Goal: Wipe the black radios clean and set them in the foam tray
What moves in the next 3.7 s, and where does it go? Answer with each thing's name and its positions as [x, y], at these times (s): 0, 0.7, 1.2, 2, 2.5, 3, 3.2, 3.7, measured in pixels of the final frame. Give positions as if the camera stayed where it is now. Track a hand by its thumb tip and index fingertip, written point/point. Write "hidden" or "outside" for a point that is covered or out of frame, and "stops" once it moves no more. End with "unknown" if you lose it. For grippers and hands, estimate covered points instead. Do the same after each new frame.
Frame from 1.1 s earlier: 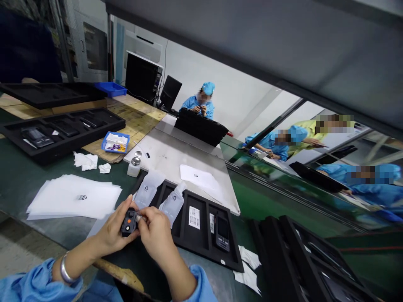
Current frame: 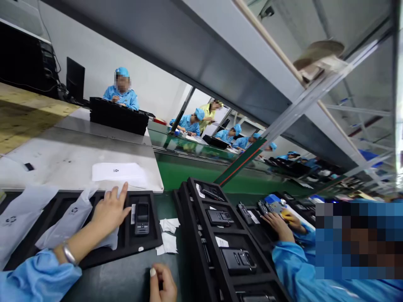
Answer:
black radio in translucent bag: [108, 232] [107, 224] stops
black radio: [142, 216] [130, 276] [81, 275] outside outside outside outside outside
left hand: [130, 204]/[127, 184] outside/[142, 237] outside outside outside outside outside outside
right hand: [153, 268]/[148, 271] [141, 275]/[149, 249] unknown

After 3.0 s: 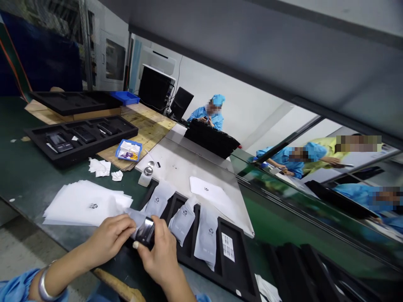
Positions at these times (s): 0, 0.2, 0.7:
black radio: [144, 232] [146, 235] [153, 243]
translucent plastic bag: [128, 218] [128, 218] [151, 240]
left hand: [133, 226]/[134, 233] [138, 236]/[141, 240] [150, 243]/[160, 212]
right hand: [138, 243]/[150, 217] [140, 250]/[151, 220] [153, 266]/[173, 219]

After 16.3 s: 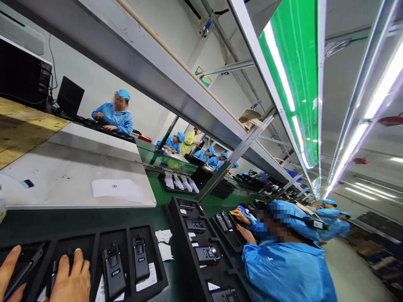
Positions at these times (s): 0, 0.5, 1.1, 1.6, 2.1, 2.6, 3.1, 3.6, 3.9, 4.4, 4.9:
black radio: hidden hidden [68, 261] [69, 263] [71, 263] [66, 267] [64, 300] [64, 290] [55, 281] outside outside
black radio: hidden [67, 269] [78, 263] [83, 264] [83, 264] [82, 263] [79, 292] [79, 283] [82, 273] [71, 293] outside

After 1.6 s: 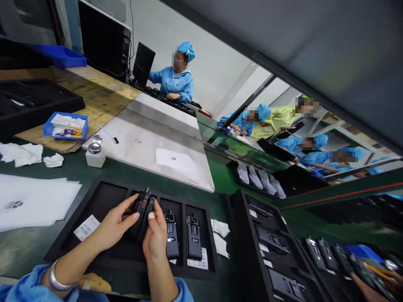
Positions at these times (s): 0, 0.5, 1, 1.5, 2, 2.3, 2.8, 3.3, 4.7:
black radio: [139, 211] [140, 211] [137, 215] [135, 239] [135, 231] [130, 221] [119, 236] [115, 245] [100, 203]
black radio: [147, 216] [148, 216] [148, 219] [145, 241] [145, 233] [147, 226] [139, 240] [134, 250] [150, 216]
left hand: [138, 212]/[139, 195] [139, 211]/[139, 195] [136, 227]/[138, 198] [122, 244]/[136, 219] [129, 240]/[137, 212] [131, 229]/[134, 204] [126, 217]/[130, 218] [119, 222]/[123, 230] [100, 195]/[103, 185]
right hand: [151, 213]/[153, 199] [156, 210]/[154, 199] [142, 234]/[155, 204] [135, 257]/[148, 220] [134, 251]/[148, 216] [143, 232]/[151, 211] [151, 220]/[140, 222] [145, 225]/[132, 233] [152, 208]/[152, 201]

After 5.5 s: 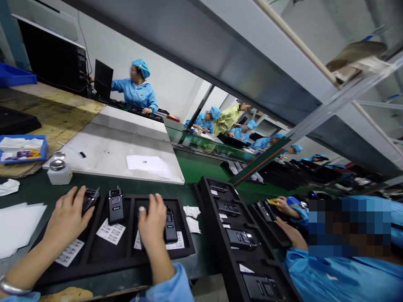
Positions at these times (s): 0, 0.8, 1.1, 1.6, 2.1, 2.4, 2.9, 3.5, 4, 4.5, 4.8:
black radio: [88, 201] [80, 209] stops
black radio: [150, 225] [151, 225] [151, 227] [143, 219] [144, 220] [144, 221] [145, 221] [146, 220] [150, 217] [148, 217] [148, 235]
black radio: [170, 226] [169, 223] [168, 221] [155, 217] [152, 218] [153, 220] [153, 219] [154, 217] [158, 216] [157, 215] [159, 240]
left hand: [93, 203]/[85, 186] [156, 231]/[154, 202] [152, 225]/[147, 197] [145, 212]/[145, 200] [146, 216]/[146, 202] [146, 218]/[145, 202] [147, 218]/[146, 202] [149, 214]/[147, 202] [152, 212]/[147, 203] [151, 225]/[147, 204] [144, 251]/[147, 221]
right hand: [145, 209]/[150, 196] [171, 230]/[172, 213] [171, 231]/[172, 210] [157, 220]/[157, 205] [154, 224]/[155, 207] [153, 225]/[156, 208] [155, 224]/[156, 207] [156, 218]/[157, 205] [163, 214]/[159, 207] [154, 227]/[159, 208] [153, 252]/[158, 225]

